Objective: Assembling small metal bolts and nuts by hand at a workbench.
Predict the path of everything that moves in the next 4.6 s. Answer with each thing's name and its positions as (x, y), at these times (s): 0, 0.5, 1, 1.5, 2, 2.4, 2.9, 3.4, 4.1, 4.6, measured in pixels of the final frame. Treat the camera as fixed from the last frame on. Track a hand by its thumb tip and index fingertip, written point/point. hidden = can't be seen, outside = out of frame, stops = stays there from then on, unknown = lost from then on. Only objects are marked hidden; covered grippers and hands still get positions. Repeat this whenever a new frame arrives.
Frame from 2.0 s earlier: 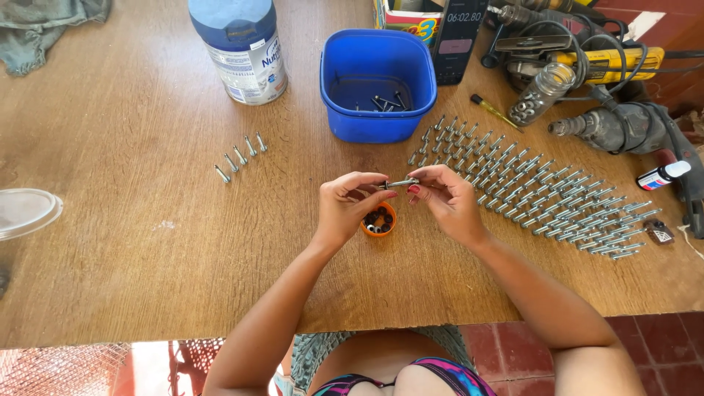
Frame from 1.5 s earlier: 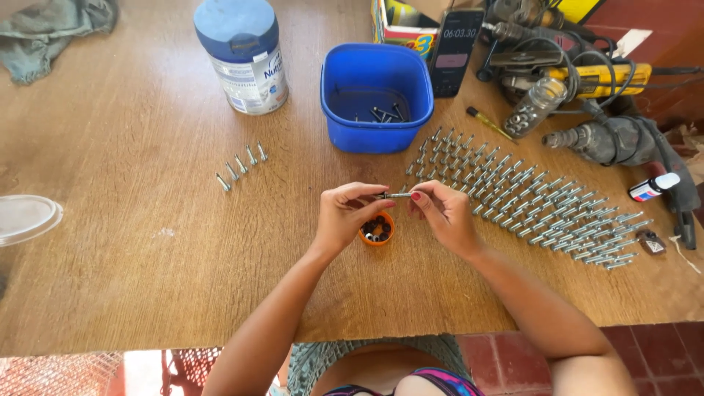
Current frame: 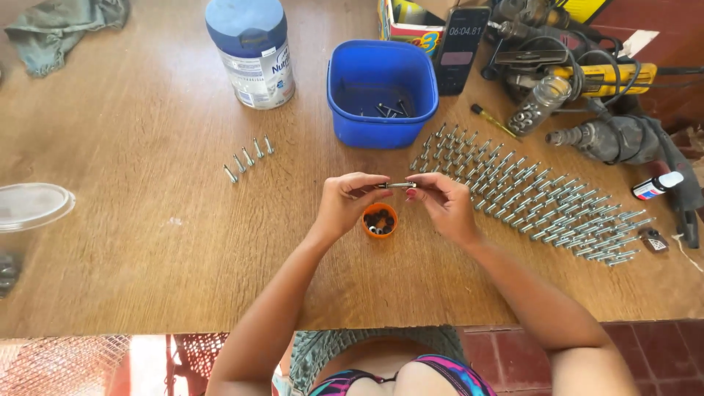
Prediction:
left hand: (390, 193)/(389, 178) (396, 200)/(394, 184) (394, 199)/(393, 185) (391, 198)/(391, 184) (395, 204)/(395, 189) (392, 198)/(391, 184) (393, 201)/(393, 187) (393, 200)/(391, 185) (399, 207)/(397, 192) (392, 200)/(391, 185)
right hand: (408, 188)/(407, 178) (417, 188)/(409, 189) (415, 190)/(413, 184) (406, 194)/(410, 179) (415, 190)/(412, 203) (407, 198)/(413, 180) (412, 191)/(409, 198) (405, 200)/(410, 179) (419, 191)/(419, 217) (410, 192)/(410, 185)

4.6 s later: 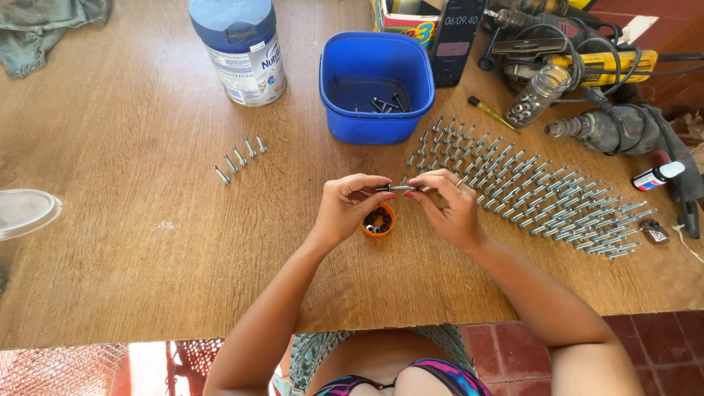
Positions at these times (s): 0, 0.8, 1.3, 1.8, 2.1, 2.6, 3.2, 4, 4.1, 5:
right hand: (409, 188)/(410, 181) (416, 188)/(409, 182) (408, 191)/(408, 186) (419, 187)/(413, 211) (411, 191)/(413, 184) (414, 188)/(413, 215) (409, 192)/(406, 180) (405, 196)/(409, 179) (407, 195)/(410, 182) (420, 195)/(415, 212)

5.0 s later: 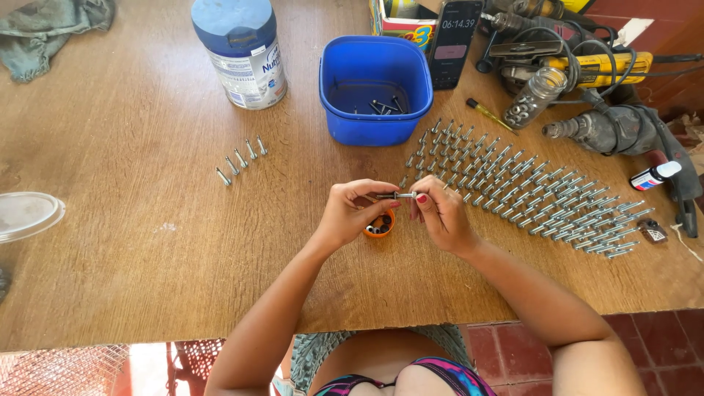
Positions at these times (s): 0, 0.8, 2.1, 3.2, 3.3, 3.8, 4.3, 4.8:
right hand: (420, 194)/(415, 212) (409, 195)/(407, 197) (404, 199)/(408, 186) (416, 189)/(415, 216) (418, 188)/(411, 194) (410, 194)/(408, 192) (412, 188)/(404, 188) (411, 192)/(406, 195)

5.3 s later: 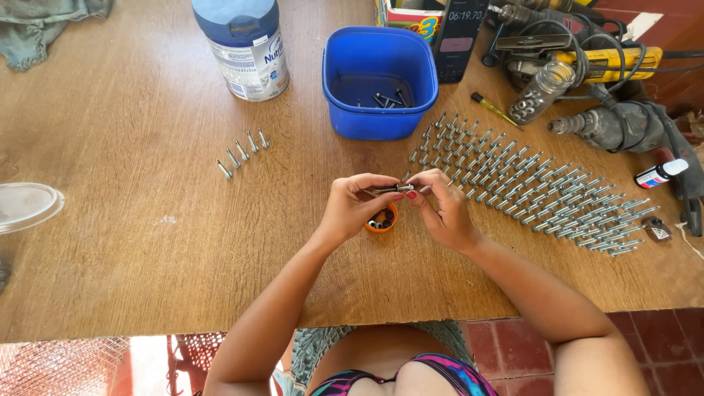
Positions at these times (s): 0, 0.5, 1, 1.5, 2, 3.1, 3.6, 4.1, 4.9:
left hand: (400, 197)/(398, 180) (403, 201)/(402, 186) (401, 201)/(400, 185) (406, 205)/(406, 189) (404, 205)/(404, 188) (405, 205)/(407, 192) (405, 206)/(406, 193) (406, 200)/(407, 183) (408, 205)/(410, 189)
right hand: (410, 190)/(409, 183) (416, 190)/(418, 215) (411, 194)/(410, 192) (415, 190)/(415, 210) (412, 194)/(410, 204) (414, 183)/(421, 220) (417, 181)/(423, 215) (404, 204)/(389, 201) (399, 211)/(401, 202)

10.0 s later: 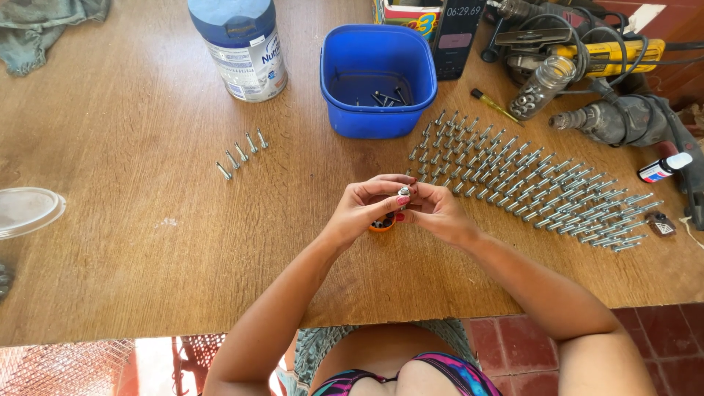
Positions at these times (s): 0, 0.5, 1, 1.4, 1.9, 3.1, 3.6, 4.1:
right hand: (396, 217)/(395, 201) (402, 203)/(390, 195) (398, 211)/(391, 196) (400, 209)/(392, 199) (397, 213)/(393, 200) (400, 202)/(391, 196) stops

